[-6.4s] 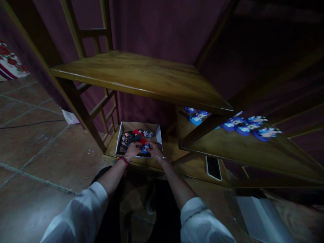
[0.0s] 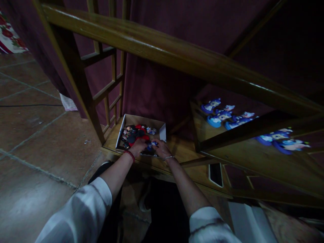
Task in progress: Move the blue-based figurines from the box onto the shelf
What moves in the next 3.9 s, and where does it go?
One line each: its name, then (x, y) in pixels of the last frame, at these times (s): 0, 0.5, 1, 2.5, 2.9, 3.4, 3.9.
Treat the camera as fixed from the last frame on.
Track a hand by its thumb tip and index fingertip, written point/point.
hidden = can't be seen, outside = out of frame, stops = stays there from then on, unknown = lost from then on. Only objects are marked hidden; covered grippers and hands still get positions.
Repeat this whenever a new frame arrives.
white figurine with blue base: (153, 144) (153, 145) (154, 146) (151, 146) (149, 148) stops
right hand: (153, 146)/(151, 142) (154, 147)/(152, 142) (154, 147)/(152, 143) (152, 147)/(148, 143) (151, 148)/(145, 145) (149, 147)/(145, 146) (148, 147)/(145, 141)

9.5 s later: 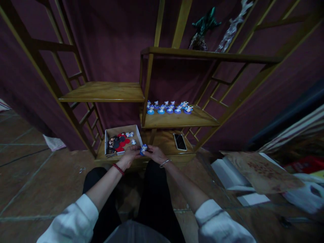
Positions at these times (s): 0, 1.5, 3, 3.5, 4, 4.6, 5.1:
white figurine with blue base: (143, 149) (170, 132) (166, 115) stops
left hand: (143, 151)/(142, 149) (166, 136)/(168, 132) (163, 123)/(169, 118) (163, 123)/(168, 118) (163, 123)/(167, 119) (163, 123)/(167, 119) (163, 124)/(168, 122)
right hand: (143, 154)/(142, 151) (172, 139)/(169, 133) (167, 119)/(168, 117) (167, 119)/(168, 117) (167, 119)/(169, 118) (167, 119)/(167, 118) (170, 119)/(170, 114)

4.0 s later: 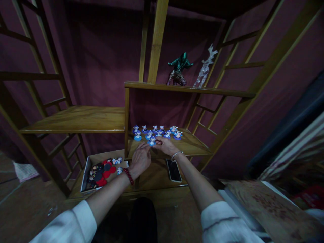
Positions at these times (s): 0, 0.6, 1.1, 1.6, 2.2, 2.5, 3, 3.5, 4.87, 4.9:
left hand: (148, 153)/(152, 147) (147, 152)/(152, 147) (147, 155)/(153, 152) (144, 162)/(152, 159) (135, 173)/(142, 171) (126, 180)/(132, 179) (111, 185)/(117, 183) (104, 187)/(109, 184) (103, 183)/(106, 183) (103, 183)/(106, 183)
right hand: (152, 147)/(155, 145) (152, 147)/(153, 145) (157, 147)/(157, 141) (154, 153)/(152, 151) (141, 167)/(138, 166) (131, 176)/(128, 175) (116, 181)/(112, 179) (112, 182)/(107, 181) (114, 180)/(110, 179) (113, 180)/(110, 179)

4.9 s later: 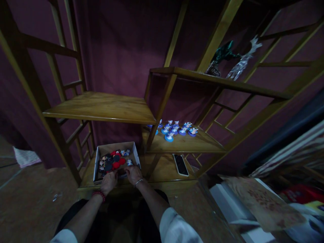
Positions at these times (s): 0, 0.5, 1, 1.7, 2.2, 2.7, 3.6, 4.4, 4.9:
small white figurine: (129, 163) (129, 163) (129, 163) (129, 162) (127, 163) (126, 163) (113, 163) stops
left hand: (116, 174)/(118, 175) (115, 172)/(117, 172) (116, 170)/(118, 170) (121, 169)/(122, 167) (121, 167)/(123, 166) (120, 166)/(123, 165) (112, 164)/(112, 160) stops
right hand: (127, 172)/(123, 171) (127, 169)/(123, 169) (130, 167)/(128, 164) (130, 164)/(129, 163) (129, 166)/(129, 163) (127, 166)/(127, 164) (126, 163)/(125, 162) (122, 164)/(121, 160) (123, 165)/(123, 160)

